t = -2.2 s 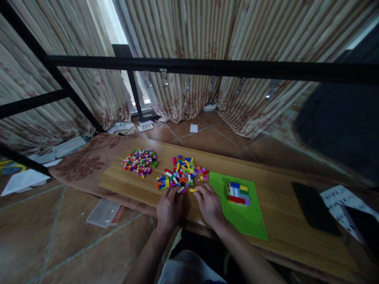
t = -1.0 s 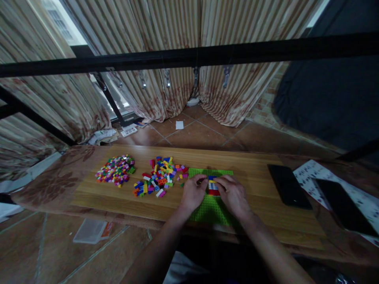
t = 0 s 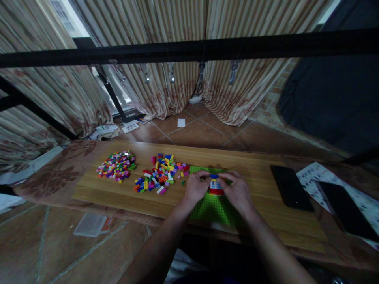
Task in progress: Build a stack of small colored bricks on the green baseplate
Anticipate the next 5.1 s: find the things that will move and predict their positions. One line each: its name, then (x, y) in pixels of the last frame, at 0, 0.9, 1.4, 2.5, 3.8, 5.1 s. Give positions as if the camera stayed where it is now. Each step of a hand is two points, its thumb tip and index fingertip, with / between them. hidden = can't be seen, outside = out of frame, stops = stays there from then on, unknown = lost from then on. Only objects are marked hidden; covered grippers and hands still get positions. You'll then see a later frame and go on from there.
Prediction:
white brick: hidden hidden hidden (174, 188) (213, 188) (215, 185)
left hand: (210, 178)/(212, 175) (198, 188)/(200, 182) (158, 196)/(160, 190) (157, 200)/(159, 188) (206, 190)/(208, 188) (210, 179)/(212, 180)
right hand: (219, 178)/(217, 175) (220, 181)/(218, 176) (175, 186)/(171, 181) (177, 192)/(169, 188) (219, 190)/(214, 191) (219, 178)/(218, 175)

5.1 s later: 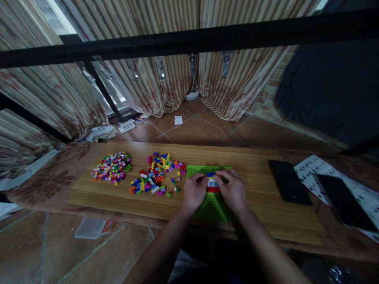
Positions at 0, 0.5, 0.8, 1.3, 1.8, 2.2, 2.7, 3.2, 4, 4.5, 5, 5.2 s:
long yellow brick: hidden hidden hidden hidden hidden hidden hidden hidden (187, 204) (209, 198) (213, 184) (213, 184)
left hand: (207, 178)/(209, 178) (207, 178)/(209, 178) (196, 184)/(198, 183) (160, 208)/(161, 201) (165, 198)/(163, 193) (155, 204)/(157, 197) (147, 198)/(147, 194) (140, 206)/(143, 205) (187, 204)/(189, 201) (210, 198)/(209, 192) (209, 186)/(210, 183) (208, 185)/(209, 183)
right hand: (215, 176)/(215, 173) (215, 177)/(213, 175) (227, 176)/(222, 173) (181, 198)/(179, 194) (168, 188)/(164, 185) (150, 184)/(148, 183) (159, 181)/(156, 181) (143, 192)/(141, 186) (190, 209)/(182, 199) (213, 204)/(211, 201) (218, 186)/(214, 181) (218, 187)/(215, 181)

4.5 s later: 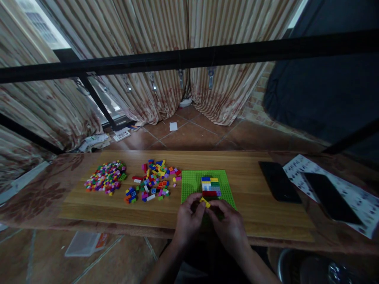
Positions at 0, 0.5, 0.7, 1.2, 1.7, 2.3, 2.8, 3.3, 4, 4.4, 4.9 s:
long yellow brick: (205, 203) (208, 188) stops
left hand: (205, 203)/(204, 197) (204, 190)/(205, 187) (203, 190)/(204, 187) (202, 189)/(204, 187) (202, 188)/(206, 189) (202, 187)/(205, 187) (202, 187)/(206, 188) (157, 208)/(162, 202) (144, 203)/(148, 194) stops
right hand: (208, 208)/(207, 206) (212, 190)/(209, 186) (212, 191)/(210, 185) (211, 191)/(207, 188) (211, 191)/(208, 190) (212, 192)/(207, 190) (213, 196)/(209, 190) (181, 211)/(177, 206) (159, 187)/(155, 186) (146, 180)/(143, 176) (154, 177)/(148, 175)

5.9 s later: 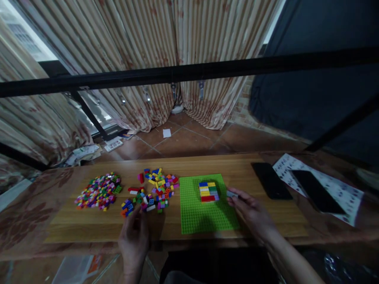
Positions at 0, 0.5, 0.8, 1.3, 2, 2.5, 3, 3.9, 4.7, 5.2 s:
gray brick: (232, 194) (224, 188) (216, 183) (211, 185) stops
left hand: (144, 216)/(141, 207) (191, 194)/(192, 188) (197, 189)/(198, 182) (202, 186)/(204, 180) (203, 186)/(206, 181) (209, 187)/(210, 182) (209, 186)/(210, 181) (204, 188)/(202, 181) (132, 211)/(126, 202) (133, 209)/(130, 200)
right hand: (232, 196)/(228, 189) (227, 185)/(223, 182) (217, 180)/(213, 178) (211, 180)/(208, 179) (210, 181)/(208, 182) (210, 182)/(208, 184) (222, 178)/(217, 179) (225, 180)/(223, 178) (154, 187)/(154, 187) (153, 184)/(154, 183)

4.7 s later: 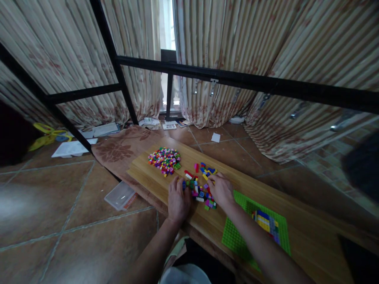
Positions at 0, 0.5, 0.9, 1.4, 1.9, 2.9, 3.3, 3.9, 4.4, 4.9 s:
narrow yellow brick: hidden hidden hidden (204, 180) (229, 201) hidden hidden hidden hidden hidden
small blue brick: hidden hidden hidden hidden (216, 191) (221, 209) (218, 202) hidden hidden hidden
left hand: (186, 188)/(184, 178) (187, 187)/(187, 179) (189, 189)/(190, 179) (189, 191)/(191, 181) (215, 198)/(213, 192) (226, 218)/(227, 221) (222, 210)/(225, 205) (214, 193)/(217, 201) (210, 188)/(215, 191) (220, 195)/(220, 186)
right hand: (209, 180)/(207, 180) (208, 177)/(206, 177) (210, 179)/(207, 179) (207, 182)/(205, 183) (230, 207)/(227, 201) (222, 212)/(218, 214) (223, 204)/(218, 205) (217, 193)/(213, 201) (221, 191)/(215, 192) (223, 203)/(216, 206)

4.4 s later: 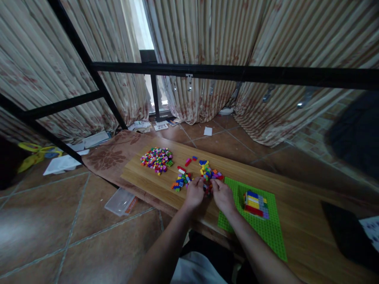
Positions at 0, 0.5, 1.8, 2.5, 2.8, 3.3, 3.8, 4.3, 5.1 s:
narrow yellow brick: hidden hidden hidden (196, 198) (189, 194) (190, 190) (195, 190) (199, 191) (199, 191)
long white brick: (194, 190) (194, 190) (194, 190) (194, 190) (194, 190) (195, 187) (264, 211) (290, 220) (264, 199)
left hand: (203, 179)/(208, 181) (210, 184)/(211, 176) (210, 204)/(211, 208) (197, 200)/(198, 202) (190, 199)/(191, 195) (190, 195)/(191, 191) (198, 192)/(195, 186) (251, 216)/(250, 212) (259, 191)/(263, 192)
right hand: (213, 180)/(208, 183) (212, 190)/(208, 194) (211, 201)/(205, 201) (214, 191)/(212, 191) (203, 192)/(200, 190) (197, 188)/(194, 191) (272, 212)/(263, 202) (291, 223)/(286, 210) (266, 204)/(264, 193)

